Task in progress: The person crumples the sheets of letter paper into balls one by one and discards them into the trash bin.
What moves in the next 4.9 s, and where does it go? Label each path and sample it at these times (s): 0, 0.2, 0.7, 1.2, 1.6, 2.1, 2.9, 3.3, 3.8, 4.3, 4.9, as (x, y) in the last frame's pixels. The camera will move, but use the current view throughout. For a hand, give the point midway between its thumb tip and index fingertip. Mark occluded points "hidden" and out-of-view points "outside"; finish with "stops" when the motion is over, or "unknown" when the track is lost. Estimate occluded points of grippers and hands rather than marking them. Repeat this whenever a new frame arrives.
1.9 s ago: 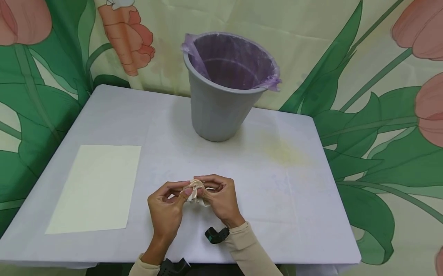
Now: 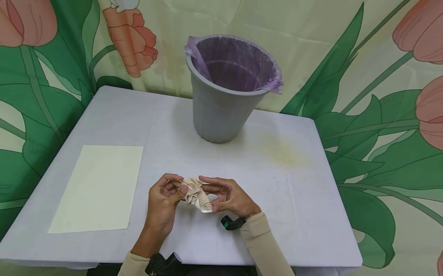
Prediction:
crumpled cream letter paper: (196, 195) (196, 194) (195, 188) (196, 187) (194, 187) (196, 188) (194, 189) (197, 186) (195, 190) (200, 186) (193, 188)
left hand: (188, 183) (189, 183) (192, 183) (197, 185) (197, 186) (196, 184) (193, 184) (196, 185) (196, 185) (199, 183) (194, 183)
right hand: (207, 194) (205, 191) (198, 187) (199, 182) (198, 181) (195, 191) (192, 189) (197, 187) (193, 191) (196, 187) (191, 188)

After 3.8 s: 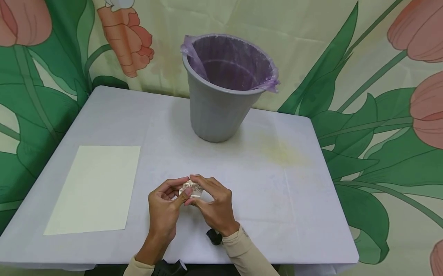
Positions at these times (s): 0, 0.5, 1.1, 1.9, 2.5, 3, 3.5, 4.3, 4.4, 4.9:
right hand: (190, 190) (193, 187) (188, 188) (194, 189) (192, 190) (196, 181) (191, 185) (189, 186) (188, 186) (195, 187)

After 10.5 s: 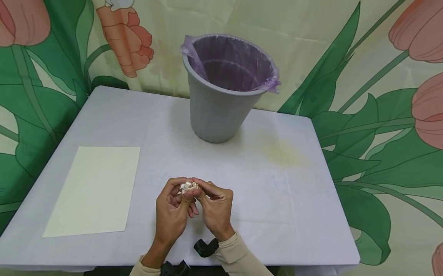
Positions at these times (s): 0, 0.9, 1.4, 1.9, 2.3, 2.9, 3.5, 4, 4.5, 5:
crumpled cream letter paper: (188, 188) (194, 185) (199, 177) (203, 172) (207, 168) (210, 164) (213, 161) (220, 144) (227, 114) (230, 89)
left hand: (193, 186) (199, 185) (200, 180) (202, 175) (205, 171) (210, 166) (213, 161) (220, 144) (227, 112) (230, 85)
right hand: (194, 185) (198, 182) (205, 178) (209, 174) (213, 171) (217, 168) (220, 165) (228, 147) (235, 117) (238, 91)

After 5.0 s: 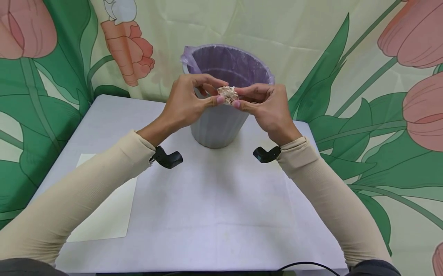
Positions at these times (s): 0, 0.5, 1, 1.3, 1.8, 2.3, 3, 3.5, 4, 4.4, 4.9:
crumpled cream letter paper: (228, 95) (231, 75) (231, 71) hidden hidden hidden hidden hidden hidden hidden hidden
left hand: (228, 92) (232, 71) (230, 65) (229, 66) (219, 72) (203, 106) (178, 149) (155, 164) (123, 171) (98, 177) (78, 184)
right hand: (235, 97) (237, 75) (237, 68) (237, 67) (238, 81) (232, 118) (213, 151) (191, 166) (166, 176) (149, 183) (132, 195)

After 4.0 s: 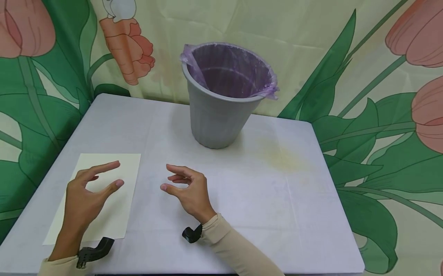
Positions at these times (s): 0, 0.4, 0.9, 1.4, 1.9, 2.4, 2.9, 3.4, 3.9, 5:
flat pale yellow letter paper: (98, 186) (98, 186) (98, 186) (98, 186) (98, 186) (100, 198) (99, 202) (97, 203) (106, 205) (150, 189)
left hand: (121, 172) (96, 178) (77, 184) (73, 188) (73, 186) (73, 187) (68, 185) (75, 185) (81, 186) (117, 181)
right hand: (164, 178) (147, 185) (130, 196) (125, 203) (126, 206) (126, 206) (128, 206) (132, 203) (138, 196) (161, 191)

